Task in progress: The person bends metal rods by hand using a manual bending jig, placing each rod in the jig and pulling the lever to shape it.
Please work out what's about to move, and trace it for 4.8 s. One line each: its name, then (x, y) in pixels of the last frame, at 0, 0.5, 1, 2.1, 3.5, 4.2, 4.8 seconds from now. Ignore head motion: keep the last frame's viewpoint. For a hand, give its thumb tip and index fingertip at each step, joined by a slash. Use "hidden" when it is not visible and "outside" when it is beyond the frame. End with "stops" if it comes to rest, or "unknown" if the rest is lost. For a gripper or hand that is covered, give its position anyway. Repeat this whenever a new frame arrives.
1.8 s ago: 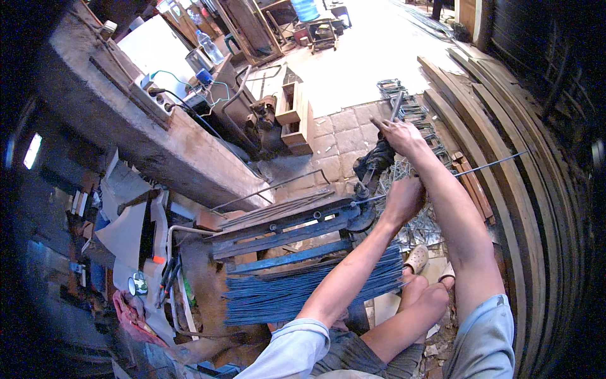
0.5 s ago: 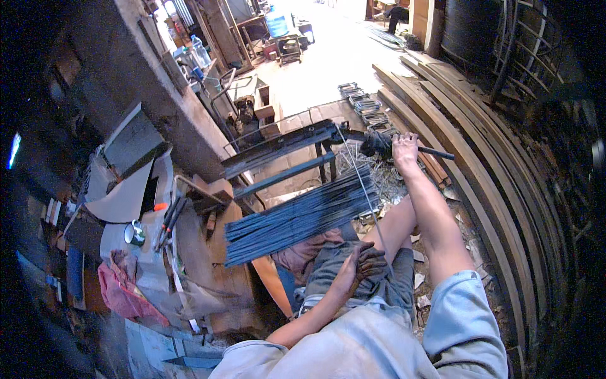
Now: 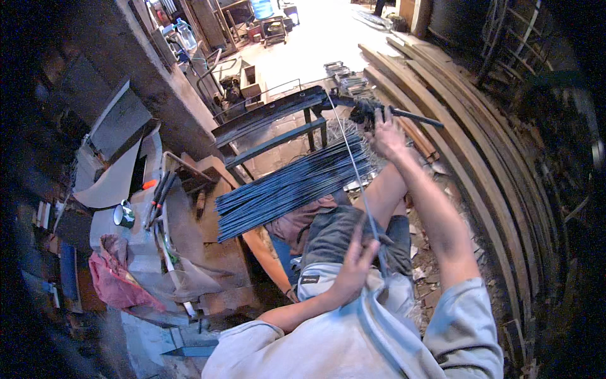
thin steel rod: (358, 176) (363, 112) (374, 93) (355, 81) (358, 85) (359, 89) (366, 115)
cloth-wrapped bending lever: (379, 112) (331, 66) (331, 66) (331, 66) (339, 76) (338, 77) (375, 85)
left hand: (376, 242)/(366, 221) (407, 244)/(402, 220) (304, 106)/(297, 98) (306, 110)/(301, 107) (310, 118)/(299, 111) (306, 120)/(296, 114) (309, 115)/(299, 109)
right hand: (374, 129)/(384, 114) (373, 124)/(373, 119) (384, 92)/(385, 92) (368, 83)/(370, 83) (344, 80)/(335, 73) (344, 75)/(338, 69) (392, 94)/(391, 93)

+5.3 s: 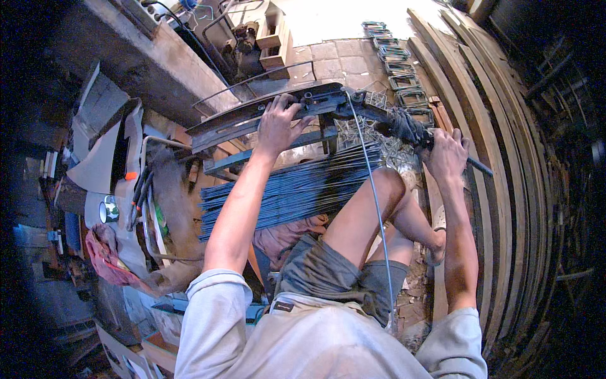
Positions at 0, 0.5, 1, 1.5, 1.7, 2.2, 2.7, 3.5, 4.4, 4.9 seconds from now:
thin steel rod: (368, 171) (371, 169) (371, 162) (369, 138) (339, 124) (332, 88) (326, 86) (328, 86) (330, 91) (331, 91)
cloth-wrapped bending lever: (413, 132) (413, 129) (361, 59) stops
left hand: (313, 120)/(300, 107) (311, 119)/(299, 108) (312, 119)/(299, 104) (306, 107)/(288, 83) (277, 101)/(269, 87) (263, 121)/(262, 111) (272, 140)/(263, 112) (271, 144)/(263, 116) (278, 152)/(266, 122) (277, 151)/(267, 126)
right hand: (429, 149)/(439, 139) (431, 149)/(440, 134) (408, 164)/(425, 140) (390, 182)/(388, 163) (393, 163)/(388, 146) (383, 82)/(385, 78) (379, 80)/(382, 78) (382, 79)/(387, 78) (379, 81)/(386, 83) (377, 84)/(385, 82)

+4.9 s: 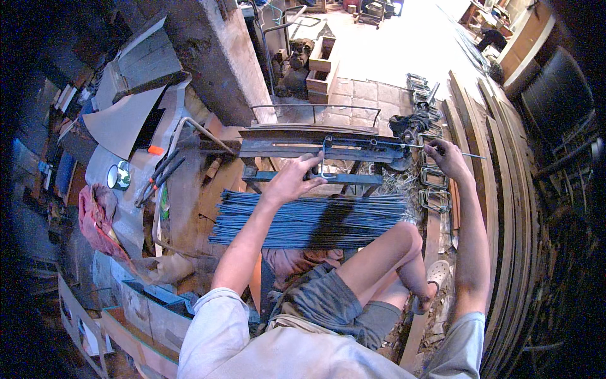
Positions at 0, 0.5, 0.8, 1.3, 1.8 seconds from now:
thin steel rod: (388, 143) (387, 145) (383, 146) (393, 134) (404, 182)
left hand: (327, 184)/(322, 156) (325, 183)/(322, 151) (324, 182)/(316, 142) (340, 158)/(328, 133) (366, 151)/(362, 136)
right hand: (426, 148)/(431, 148) (424, 151)/(434, 146) (424, 151)/(433, 148) (453, 181)/(457, 182) (406, 260)/(410, 245)

